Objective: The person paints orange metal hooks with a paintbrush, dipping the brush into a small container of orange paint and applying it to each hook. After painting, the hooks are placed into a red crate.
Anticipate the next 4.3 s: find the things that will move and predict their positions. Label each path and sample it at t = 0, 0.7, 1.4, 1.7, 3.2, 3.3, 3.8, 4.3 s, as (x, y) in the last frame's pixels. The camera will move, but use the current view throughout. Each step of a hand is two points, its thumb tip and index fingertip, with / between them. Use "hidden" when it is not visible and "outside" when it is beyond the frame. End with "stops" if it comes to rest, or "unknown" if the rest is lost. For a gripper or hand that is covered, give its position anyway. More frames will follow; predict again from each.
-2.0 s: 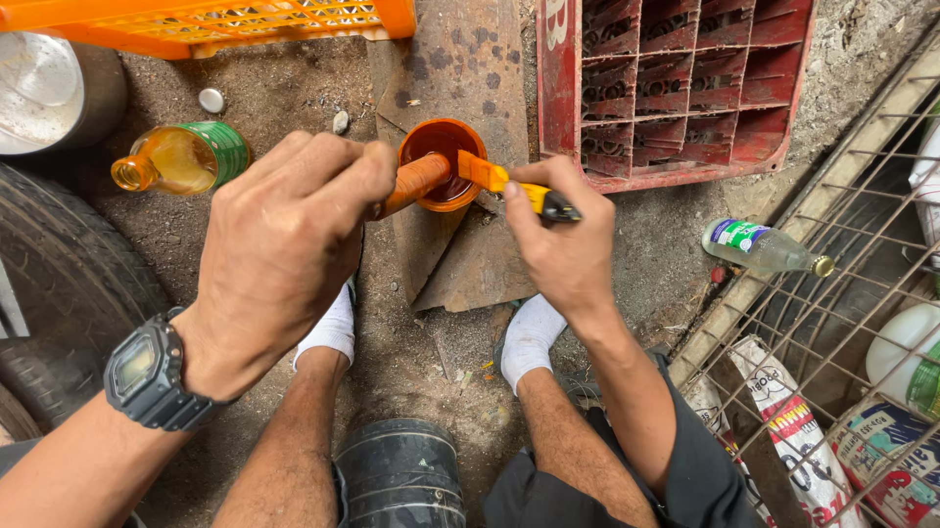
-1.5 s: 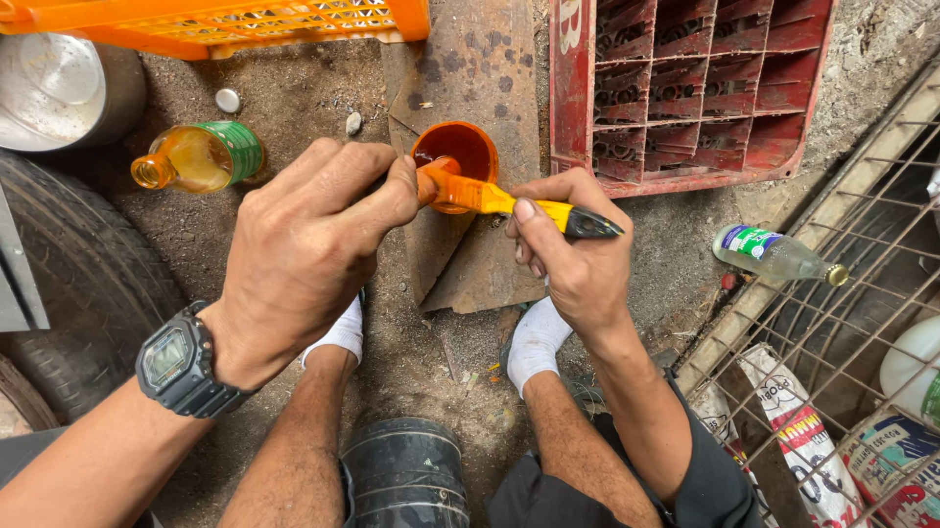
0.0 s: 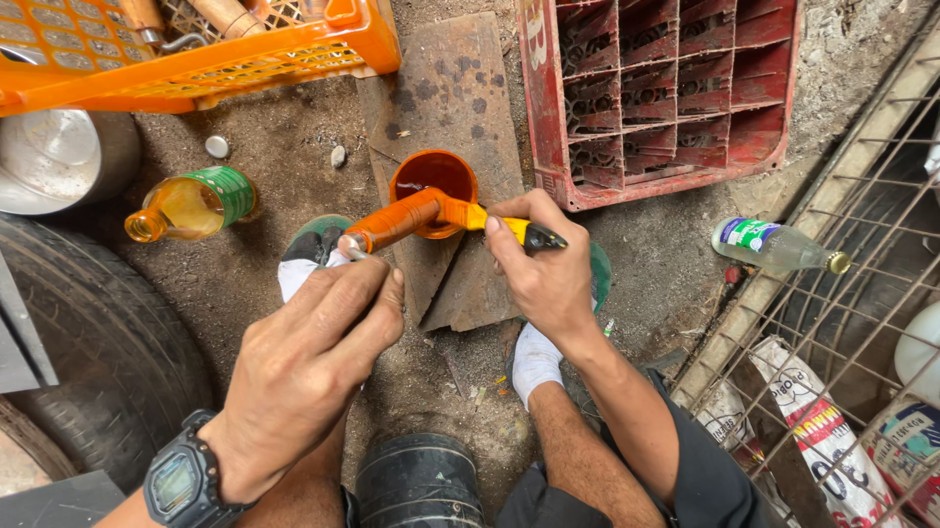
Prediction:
yellow paintbrush with black tip: (496, 223) (500, 229) (528, 209) (542, 204) (528, 229) (518, 232) (510, 229) (511, 223)
metal hook with wooden handle: (391, 223) (396, 225) (404, 213) (380, 219) (585, 19) stops
metal hook with wooden handle: (226, 15) (226, 15) (226, 15) (226, 15) (226, 15) (226, 15) (202, 2) hidden
left hand: (381, 314)/(401, 286) (392, 327)/(403, 308) (372, 275)/(392, 245) (296, 218)/(315, 202) outside outside outside unknown
right hand: (491, 220)/(491, 218) (537, 228)/(525, 219) (538, 207)/(534, 205) (547, 208)/(543, 197) (546, 228)/(530, 222) (538, 230)/(526, 223) (528, 232)/(521, 222) (522, 228)/(517, 216)

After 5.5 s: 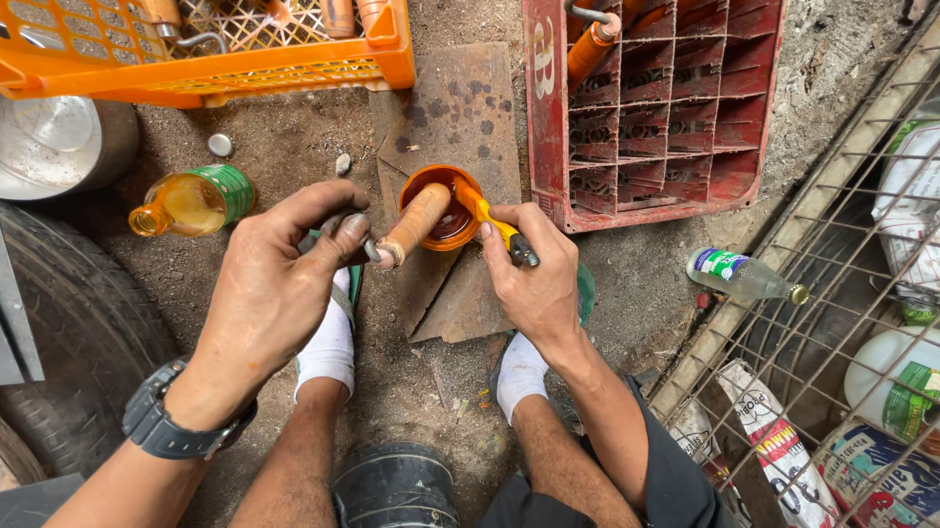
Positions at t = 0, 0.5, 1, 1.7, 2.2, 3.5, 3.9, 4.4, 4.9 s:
yellow paintbrush with black tip: (495, 223) (502, 240) (526, 262) (509, 217) (504, 228) (511, 221) (489, 217) (498, 240) (496, 232)
metal hook with wooden handle: (411, 226) (408, 224) (410, 222) (405, 224) (399, 225) (399, 202) (393, 207) (395, 209) (403, 210)
left hand: (359, 228)/(364, 203) (353, 221)/(356, 204) (359, 217)/(360, 201) (360, 218)/(363, 188) (359, 226)/(370, 201) (366, 281)/(410, 233) (367, 295)/(412, 241) (372, 301)/(412, 242) (375, 323)/(408, 270)
right hand: (487, 227)/(496, 214) (506, 244)/(504, 236) (551, 266)/(545, 254) (509, 219)/(513, 215) (503, 226)/(502, 223) (508, 217)/(514, 216) (480, 212)/(492, 209) (500, 242)/(498, 234) (520, 235)/(511, 224)

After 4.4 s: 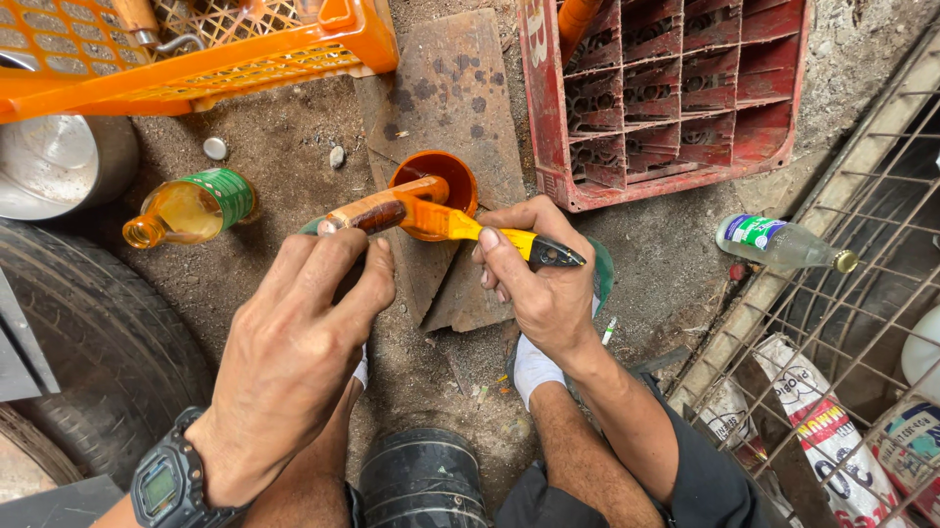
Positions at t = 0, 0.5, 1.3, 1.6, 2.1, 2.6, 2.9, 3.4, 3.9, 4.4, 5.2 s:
yellow paintbrush with black tip: (489, 235) (484, 227) (501, 219) (506, 216) (486, 210) (493, 225) (484, 238) (482, 223) (504, 212) (477, 206) (486, 249)
metal hook with wooden handle: (379, 210) (393, 206) (392, 207) (387, 208) (399, 208) (386, 205) (382, 208) (387, 209) (391, 230) (385, 217) (385, 217)
left hand: (353, 312)/(387, 248) (360, 333)/(389, 277) (350, 364)/(375, 289) (358, 323)/(368, 274) (354, 319)/(365, 285) (347, 323)/(365, 290) (340, 325)/(362, 287) (336, 325)/(357, 283) (321, 290)/(324, 257) (331, 293)/(332, 259) (326, 290)/(333, 258)
right hand: (491, 237)/(489, 228) (510, 229)/(501, 217) (516, 213)/(513, 211) (507, 215)/(510, 215) (477, 209)/(487, 204) (490, 226)/(491, 219) (497, 240)/(492, 230) (516, 218)/(511, 211) (501, 207)/(503, 207) (468, 206)/(478, 197) (512, 250)/(502, 237)

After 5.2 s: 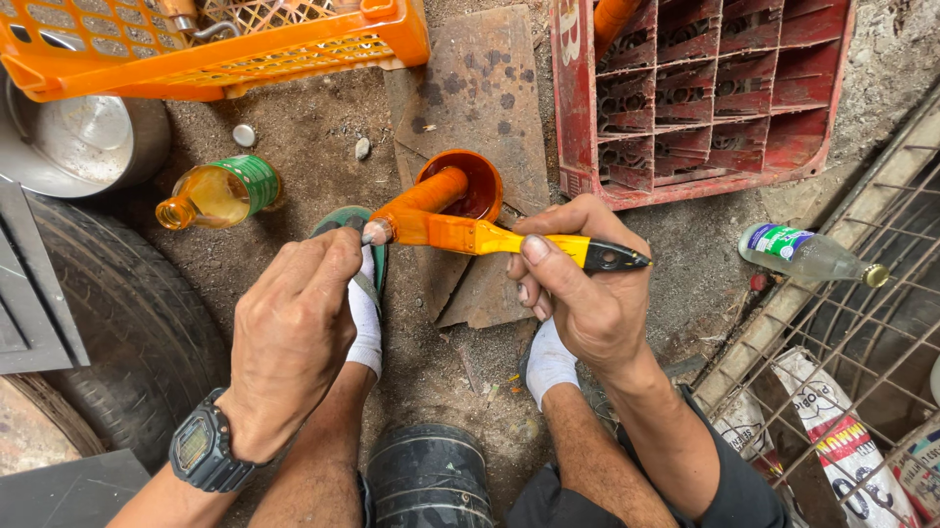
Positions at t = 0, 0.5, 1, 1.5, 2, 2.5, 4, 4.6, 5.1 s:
yellow paintbrush with black tip: (514, 242) (529, 217) (563, 204) (538, 220) (535, 226) (539, 221) (521, 220) (509, 215) (510, 209)
metal hook with wooden handle: (416, 204) (408, 201) (348, 180) (530, 15) outside (688, 2) stops
metal hook with reddish wooden handle: hidden hidden hidden hidden hidden hidden (209, 113) (402, 209) (415, 215)
left hand: (352, 275)/(361, 243) (340, 267)/(350, 226) (238, 246)/(245, 216) (417, 78)/(435, 12) outside (606, 55)/(609, 30) (112, 58)/(177, 16) (360, 194)/(391, 190) (363, 220)/(373, 195)
right hand: (541, 243)/(531, 230) (550, 213)/(542, 205) (575, 207)/(569, 198) (549, 226)/(542, 215) (543, 232)/(534, 220) (547, 230)/(541, 218) (522, 226)/(525, 217) (505, 220)/(516, 210) (502, 218)/(512, 204)

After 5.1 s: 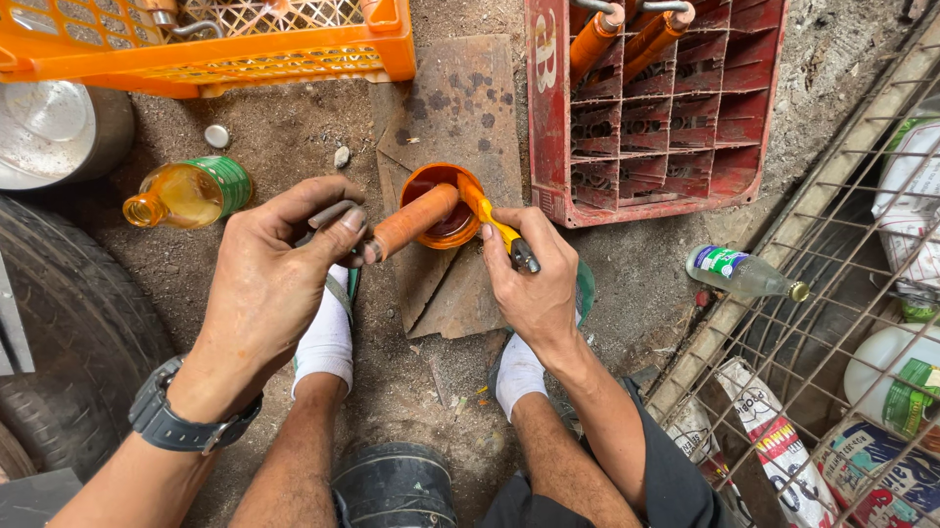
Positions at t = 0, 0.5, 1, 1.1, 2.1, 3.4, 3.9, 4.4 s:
yellow paintbrush with black tip: (496, 221) (501, 246) (507, 265) (510, 259) (500, 225) (489, 224) (508, 218) (500, 219)
metal hook with reddish wooden handle: (408, 223) (406, 222) (409, 218) (410, 218) (401, 218) (413, 207) (403, 203) (397, 206)
left hand: (358, 225)/(367, 202) (356, 218)/(362, 201) (357, 213)/(361, 205) (358, 211)/(361, 203) (359, 204)/(355, 177) (369, 231)/(392, 216) (363, 283)/(402, 245) (357, 308)/(398, 265)
right hand: (488, 229)/(498, 216) (501, 249)/(500, 242) (532, 271)/(525, 256) (540, 263)/(533, 251) (495, 227)/(501, 219) (514, 216)/(506, 214) (506, 216)/(508, 213) (496, 216)/(496, 217)

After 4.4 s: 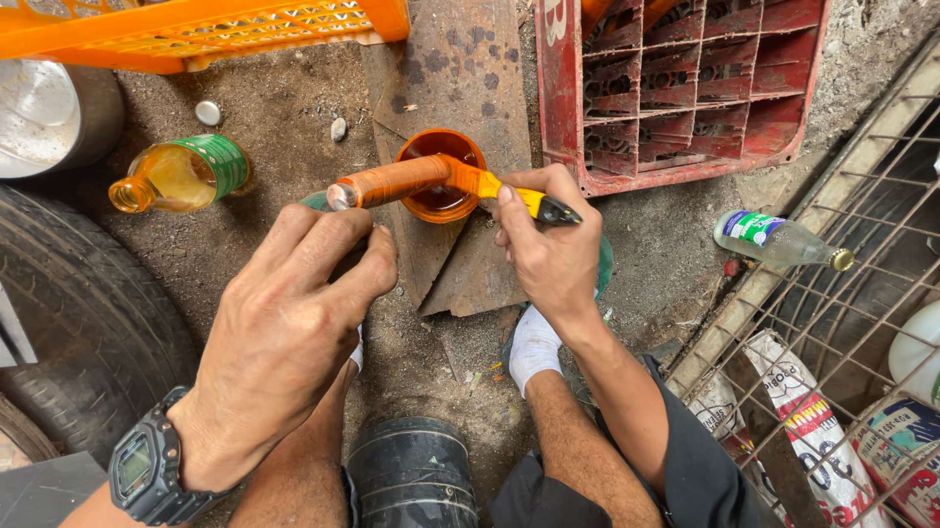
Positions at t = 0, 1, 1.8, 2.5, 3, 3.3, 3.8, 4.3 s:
yellow paintbrush with black tip: (507, 192) (493, 197) (523, 199) (500, 188) (509, 209) (500, 214) (508, 203) (519, 201)
metal hook with reddish wooden handle: (388, 182) (400, 178) (391, 182) (396, 182) (397, 185) (399, 182) (401, 184) (410, 207)
left hand: (350, 295)/(390, 247) (365, 306)/(389, 270) (354, 267)/(346, 247) (334, 267)/(339, 248) (327, 276)/(342, 249) (327, 275)/(343, 249) (328, 259)/(340, 243) (318, 253)/(344, 224)
right hand: (503, 190)/(503, 190) (524, 193)/(514, 184) (526, 197)/(525, 196) (492, 187)/(502, 183) (514, 211)/(509, 202) (529, 211)/(521, 199) (536, 197)/(526, 192) (514, 197)/(519, 195)

